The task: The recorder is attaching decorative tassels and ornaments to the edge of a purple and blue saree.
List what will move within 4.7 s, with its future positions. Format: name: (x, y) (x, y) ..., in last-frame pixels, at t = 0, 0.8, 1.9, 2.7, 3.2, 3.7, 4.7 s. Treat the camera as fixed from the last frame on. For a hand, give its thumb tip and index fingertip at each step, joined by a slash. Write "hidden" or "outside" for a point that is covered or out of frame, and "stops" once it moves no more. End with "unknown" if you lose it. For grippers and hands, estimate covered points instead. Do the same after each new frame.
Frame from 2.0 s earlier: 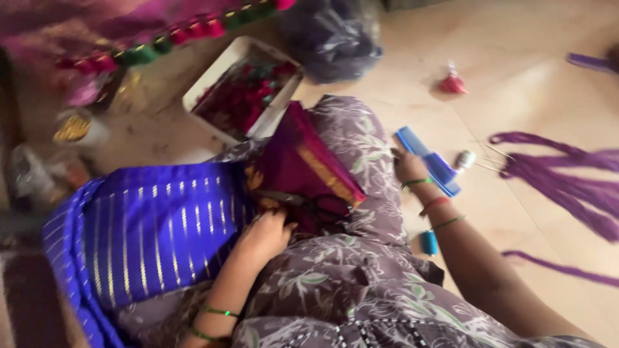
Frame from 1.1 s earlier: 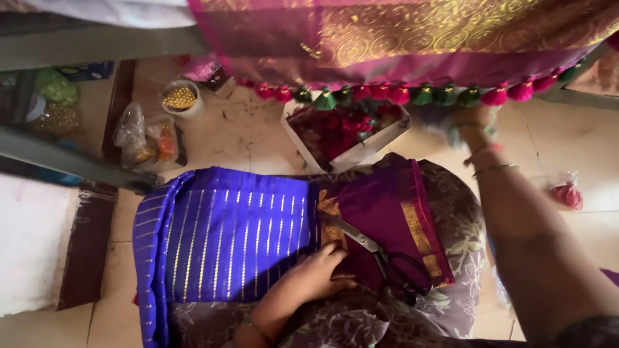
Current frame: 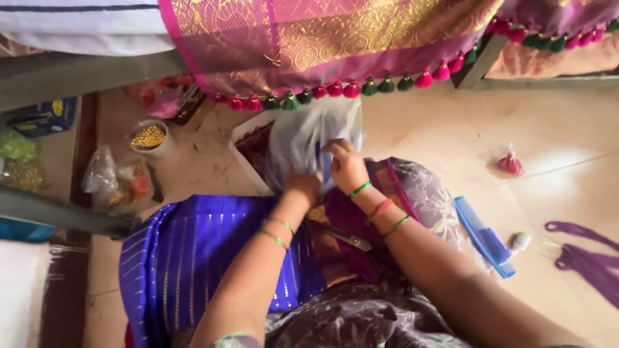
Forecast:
translucent plastic bag of blue thread: (314, 140) (309, 129) (331, 132) (330, 137) (313, 130) (314, 123) (310, 123)
black-handled scissors: (366, 246) (366, 246) (366, 246) (366, 246) (335, 216) (461, 183) (476, 296)
small clear plastic packet: (491, 247) (491, 247) (491, 247) (491, 247) (491, 247) (487, 241) (481, 232)
small bundle of blue thread: (494, 245) (494, 245) (494, 245) (494, 245) (494, 245) (493, 238) (491, 229)
left hand: (307, 201)/(314, 166) (295, 174)/(283, 168) (314, 179)/(301, 162) (266, 150)/(278, 149) (247, 152)/(230, 143) (282, 146)/(281, 141) (300, 161)/(292, 149)
right hand: (337, 156)/(327, 147) (335, 154)/(336, 150) (372, 123)/(377, 120) (329, 145)/(326, 136) (330, 198)/(331, 191) (456, 198)/(459, 178) (497, 236)/(502, 232)

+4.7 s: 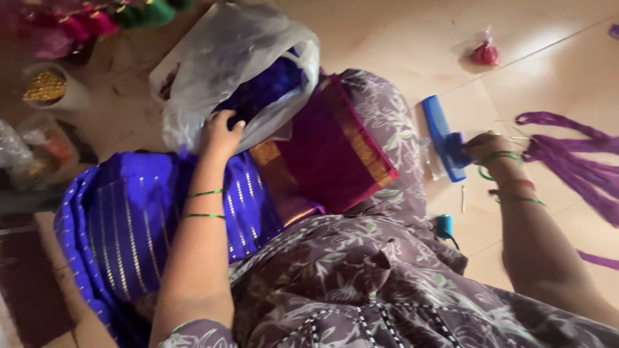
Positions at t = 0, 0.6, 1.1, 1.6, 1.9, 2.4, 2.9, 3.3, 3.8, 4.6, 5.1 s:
translucent plastic bag of blue thread: (240, 75) (239, 85) (223, 90) stops
small clear plastic packet: (447, 155) (333, 139) (243, 176) (249, 165) (249, 167) (255, 169) (265, 173) (270, 171) (137, 210) hidden hidden
small bundle of blue thread: (457, 150) (359, 119) (256, 159) (265, 156) (260, 157) (256, 164) (260, 172) (264, 172) (285, 142) (237, 184) (237, 184)
left hand: (242, 123)/(230, 111) (247, 119)/(236, 106) (208, 175)/(208, 172) (234, 181)/(218, 172) (242, 179)/(232, 183) (261, 175)/(256, 180) (275, 186)/(272, 186) (249, 176)/(245, 166) (94, 219)/(89, 222) unknown
right hand: (463, 156)/(467, 151) (393, 122)/(395, 102) (273, 162)/(276, 153) (280, 157)/(284, 151) (279, 162)/(282, 149) (279, 165)/(277, 162) (284, 174)/(283, 170) (276, 177)/(273, 159) (304, 130)/(285, 125) (275, 187)/(270, 180) (266, 195)/(262, 186)

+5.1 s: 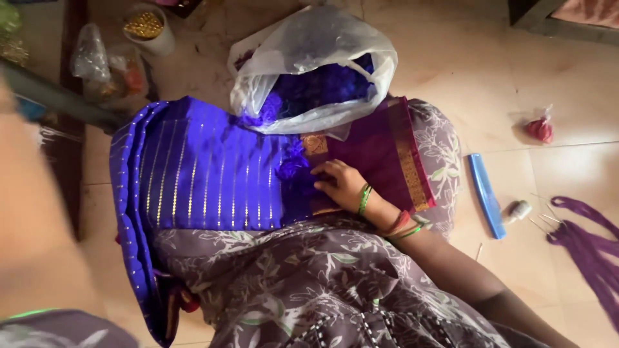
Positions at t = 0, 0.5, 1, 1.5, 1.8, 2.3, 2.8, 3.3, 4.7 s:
small bundle of blue thread: (293, 159) (293, 159) (318, 157) (319, 156) (320, 154) (298, 156) (311, 158) (263, 172) (299, 153)
right hand: (317, 182)/(316, 172) (316, 172)/(315, 149) (325, 161)/(323, 131) (329, 158)/(326, 139) (325, 161)/(321, 149) (341, 144)/(335, 141) (328, 168)/(319, 149) (342, 172)/(340, 168) (320, 143)/(303, 130)

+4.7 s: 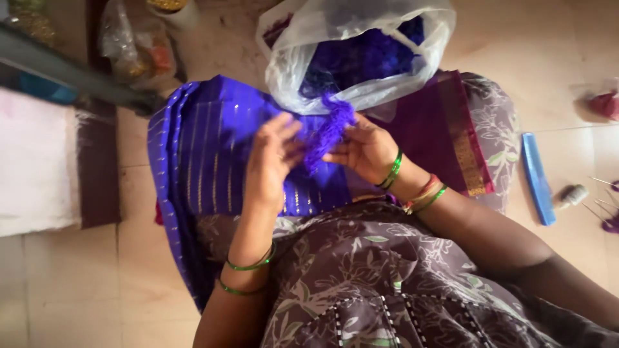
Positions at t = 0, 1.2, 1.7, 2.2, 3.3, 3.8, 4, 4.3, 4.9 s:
small bundle of blue thread: (329, 133) (317, 161) (314, 173) stops
long skein of blue thread: hidden hidden (352, 111) (315, 129) (249, 154) (213, 183) (229, 176) (218, 184) (271, 187)
left hand: (267, 130)/(287, 118) (317, 175)/(313, 165) (311, 150)/(309, 143) (297, 134)/(301, 123) (184, 171)/(181, 162) (104, 211)/(106, 213) (164, 195)/(151, 178) (293, 147)/(279, 132) (322, 173)/(317, 192)
right hand: (349, 125)/(332, 112) (349, 74)/(343, 65) (373, 111)/(372, 107) (361, 127)/(353, 116) (345, 111)/(334, 93) (366, 83)/(363, 82) (343, 90)/(332, 77) (328, 113)/(317, 103) (351, 91)/(350, 89)

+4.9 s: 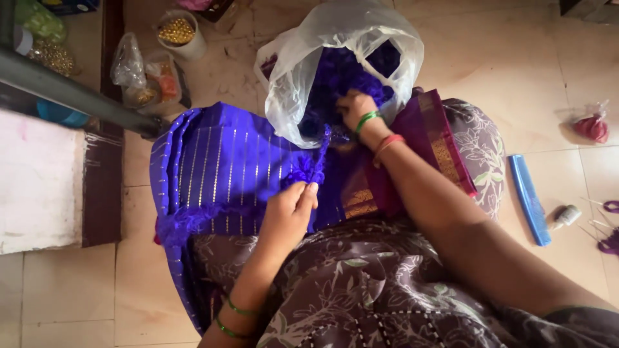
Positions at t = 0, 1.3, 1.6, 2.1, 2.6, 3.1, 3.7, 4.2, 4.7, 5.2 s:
black-handled scissors: hidden hidden hidden hidden hidden hidden hidden (505, 282) (500, 254) (492, 259)
long skein of blue thread: (266, 200) (291, 186) (288, 189) (254, 173) (251, 153) (260, 171) (272, 171) (283, 170) (277, 161) (267, 159)
left hand: (313, 184)/(309, 202) (294, 194)/(295, 199) (297, 198)/(296, 195) (222, 182)/(232, 188) (226, 157)/(227, 178) (234, 181)/(234, 200) (262, 181)/(261, 181) (279, 174)/(272, 169) (286, 169)/(273, 161) (244, 147)/(239, 142)
right hand: (343, 106)/(342, 105) (356, 131)/(351, 91) (343, 113)/(351, 119) (377, 90)/(376, 97) (338, 116)/(338, 108) (364, 103)/(360, 93) (349, 128)/(334, 120) (552, 174)/(551, 161) (482, 276)/(491, 264) (475, 262)/(473, 246)

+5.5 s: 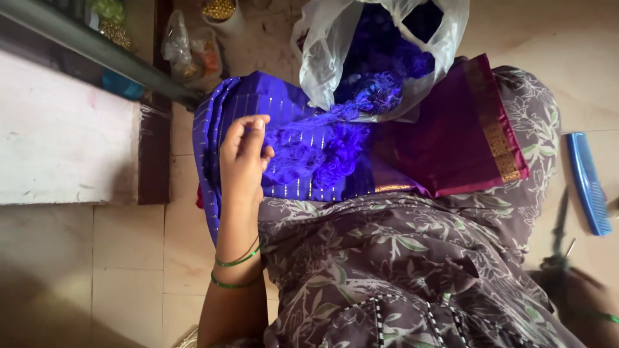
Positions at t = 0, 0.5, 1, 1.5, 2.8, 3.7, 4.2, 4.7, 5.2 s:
translucent plastic bag of blue thread: (382, 53) (382, 53) (382, 53) (382, 53) (374, 53) (382, 77) stops
black-handled scissors: (557, 259) (429, 195) (361, 153) (445, 209) (463, 233) stops
long skein of blue thread: (293, 145) (292, 149) (299, 144) (269, 160) (299, 170) stops
left hand: (261, 123)/(266, 122) (259, 113)/(269, 113) (279, 131)/(285, 129) (234, 125)/(237, 120) (325, 46)/(332, 9) (353, 24)/(355, 22) (358, 30)/(357, 30) (364, 23)/(363, 24) (358, 35)/(357, 30)
right hand: (576, 287)/(563, 265) (482, 217)/(450, 200) (396, 157)/(382, 184) (478, 230)/(478, 218) (379, 87)/(364, 80) (400, 62)/(393, 51) (372, 66)/(367, 47) (373, 58)/(363, 43) (396, 33)/(400, 23)

